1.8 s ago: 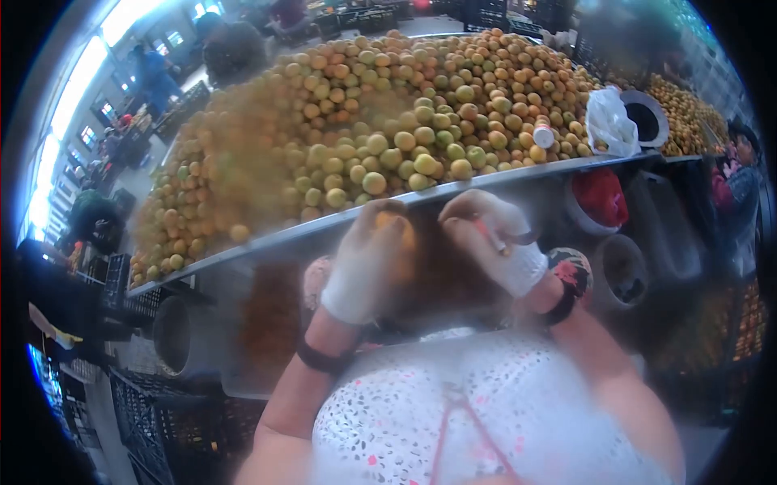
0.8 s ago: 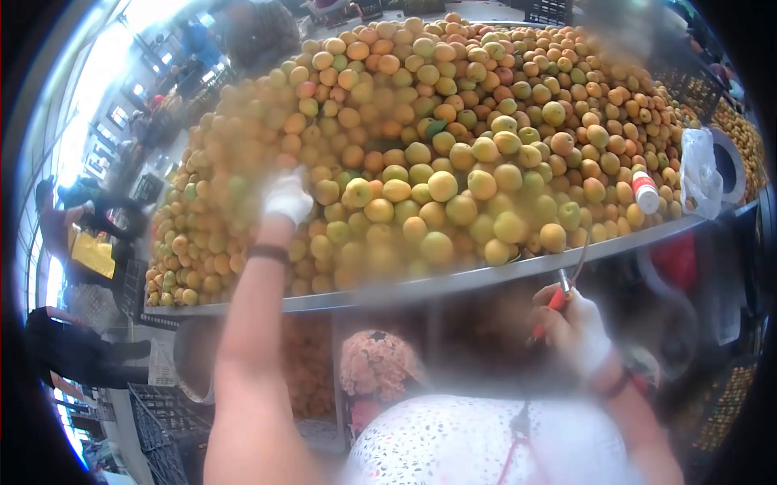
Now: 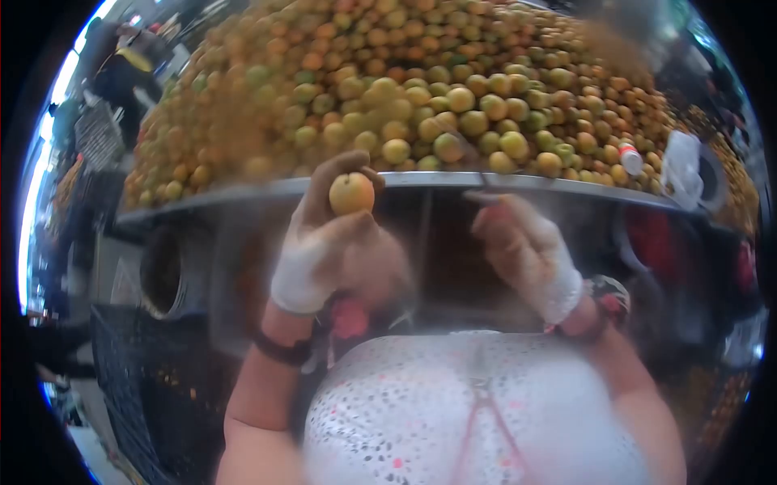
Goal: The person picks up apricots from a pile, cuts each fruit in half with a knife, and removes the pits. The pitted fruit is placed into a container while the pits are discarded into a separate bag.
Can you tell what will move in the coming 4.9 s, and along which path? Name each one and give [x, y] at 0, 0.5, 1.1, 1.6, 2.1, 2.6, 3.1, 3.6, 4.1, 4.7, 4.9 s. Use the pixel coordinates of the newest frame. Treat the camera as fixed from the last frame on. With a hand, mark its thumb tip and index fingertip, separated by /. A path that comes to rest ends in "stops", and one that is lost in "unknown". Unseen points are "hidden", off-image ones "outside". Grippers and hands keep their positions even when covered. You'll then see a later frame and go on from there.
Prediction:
red-handled curved knife: [486, 198] [486, 233] [542, 218] [554, 226] [586, 232] [569, 245] [552, 224] [559, 240] [557, 232] [616, 201] [605, 192]
yellow apricot: [351, 194] [449, 237] [518, 210] [521, 226] [561, 222] [562, 222] [567, 208] [556, 203] [543, 194] [589, 240] [581, 242]
left hand: [359, 210]/[356, 155] [452, 278]/[457, 199] [532, 240]/[522, 184] [524, 255]/[527, 192] [565, 248]/[563, 202] [573, 251]/[563, 189] [574, 209]/[568, 186] [564, 195]/[565, 199] [531, 179]/[548, 200] [580, 264]/[585, 198] [582, 261]/[581, 191]
right hand: [494, 217]/[481, 215] [495, 269]/[493, 269] [551, 249]/[538, 250] [562, 250]/[545, 248] [589, 264]/[562, 292] [575, 285]/[566, 283] [549, 267]/[545, 256] [555, 256]/[550, 243] [552, 257]/[551, 247] [608, 220]/[602, 204] [594, 206]/[584, 198]

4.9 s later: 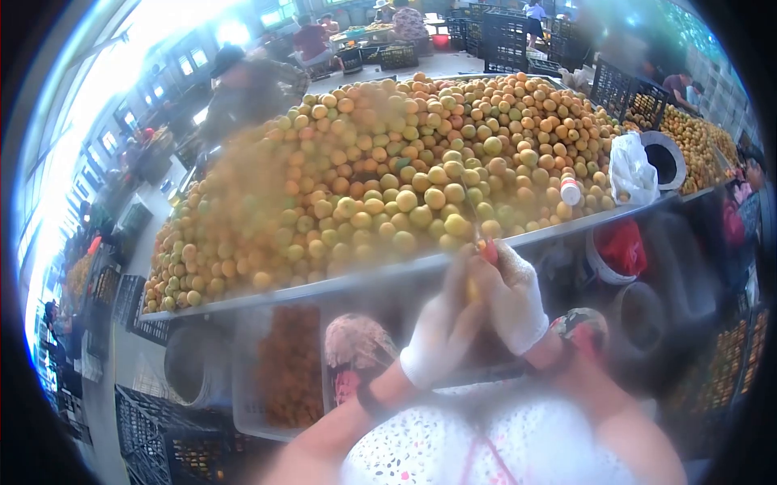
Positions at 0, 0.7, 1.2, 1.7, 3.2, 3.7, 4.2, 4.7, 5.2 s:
red-handled curved knife: [484, 245] [474, 231] [472, 226] [465, 232] [427, 330] [487, 235] [474, 239] [451, 289] [451, 296]
yellow apricot: [474, 287] [462, 269] [466, 283] hidden hidden [476, 284] [459, 285] [463, 284] [467, 283]
left hand: [475, 300]/[467, 252] [468, 277]/[460, 249] [456, 265]/[467, 247] [449, 282]/[465, 259] [484, 337]/[480, 320] [484, 292]/[472, 253] [446, 274]/[456, 269] [456, 286]/[467, 284] [454, 303]/[455, 284]
right hand: [474, 259]/[471, 256] [471, 249]/[472, 249] [465, 244]/[466, 248] [459, 253]/[460, 254] [460, 318]/[467, 302] [479, 253]/[468, 260] [466, 255]/[463, 254] [466, 304]/[469, 275] [466, 313]/[472, 286]

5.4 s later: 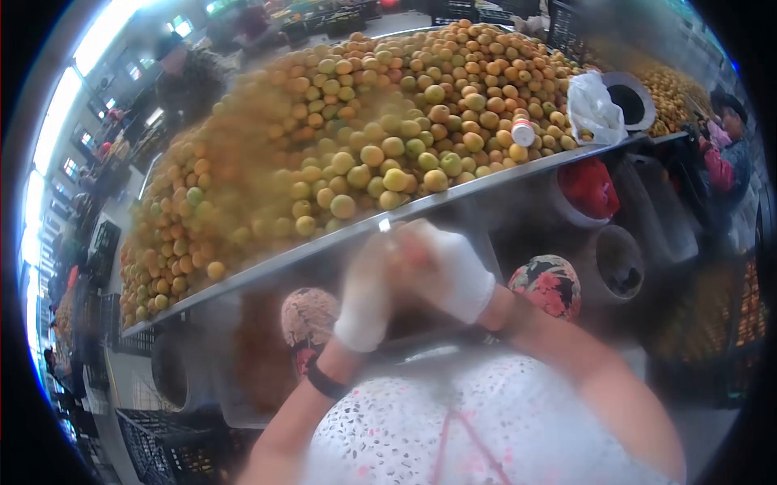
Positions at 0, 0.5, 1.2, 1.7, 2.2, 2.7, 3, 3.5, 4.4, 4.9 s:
red-handled curved knife: [401, 242] [422, 205] [444, 185] [509, 223] [511, 227] [497, 216] [484, 226] [437, 257] [449, 248] [408, 236]
yellow apricot: [394, 240] [398, 238] [381, 261] [388, 269] [391, 280] [402, 260] [408, 254] [403, 267] [293, 280] hidden
left hand: [389, 252]/[399, 232] [387, 257]/[390, 235] [378, 258]/[394, 234] [398, 280]/[395, 232] [407, 296]/[407, 257] [414, 273]/[411, 238] [424, 270]/[424, 240] [383, 240]/[410, 246] [293, 295]/[286, 266] [220, 247]/[206, 232]
right hand: [400, 263]/[399, 241] [400, 232]/[392, 223] [424, 218]/[425, 205] [425, 238]/[420, 234] [422, 247]/[421, 260] [438, 223]/[432, 229] [455, 215]/[440, 235] [419, 254]/[405, 229] [411, 251]/[416, 239] [388, 258]/[395, 252]

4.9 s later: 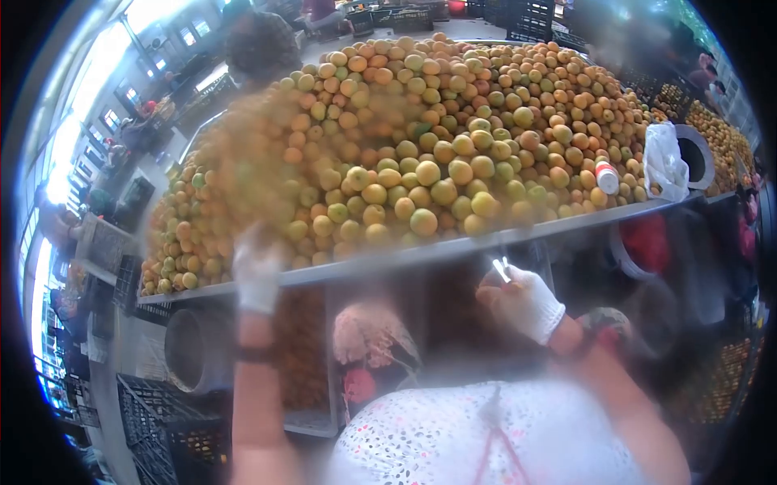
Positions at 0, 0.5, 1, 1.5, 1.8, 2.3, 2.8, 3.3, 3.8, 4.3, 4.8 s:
red-handled curved knife: [505, 276] [502, 253] [510, 234] [488, 259] [495, 291] [477, 283] [471, 282] [526, 314] [491, 287] [506, 287] [511, 302]
orange-yellow apricot: hidden hidden [337, 145] [446, 259] [463, 282] [498, 299] [494, 318] [480, 289] [481, 283] [482, 271] [490, 266]
left hand: [276, 243]/[262, 223] [366, 162]/[370, 143] [338, 147]/[341, 136] [450, 268]/[452, 233] [453, 285]/[468, 259] [506, 318]/[506, 268] [483, 358]/[490, 300] [463, 303]/[477, 256] [464, 290]/[479, 246] [457, 261]/[495, 263] [483, 275]/[491, 258]
right hand: [480, 295]/[487, 289] [498, 268]/[506, 256] [509, 256]/[503, 249] [490, 294]/[487, 276] [488, 316]/[487, 296] [476, 300]/[463, 291] [463, 305]/[440, 298] [517, 339]/[511, 323] [492, 325]/[499, 308] [491, 317]/[506, 301] [497, 321]/[503, 303]

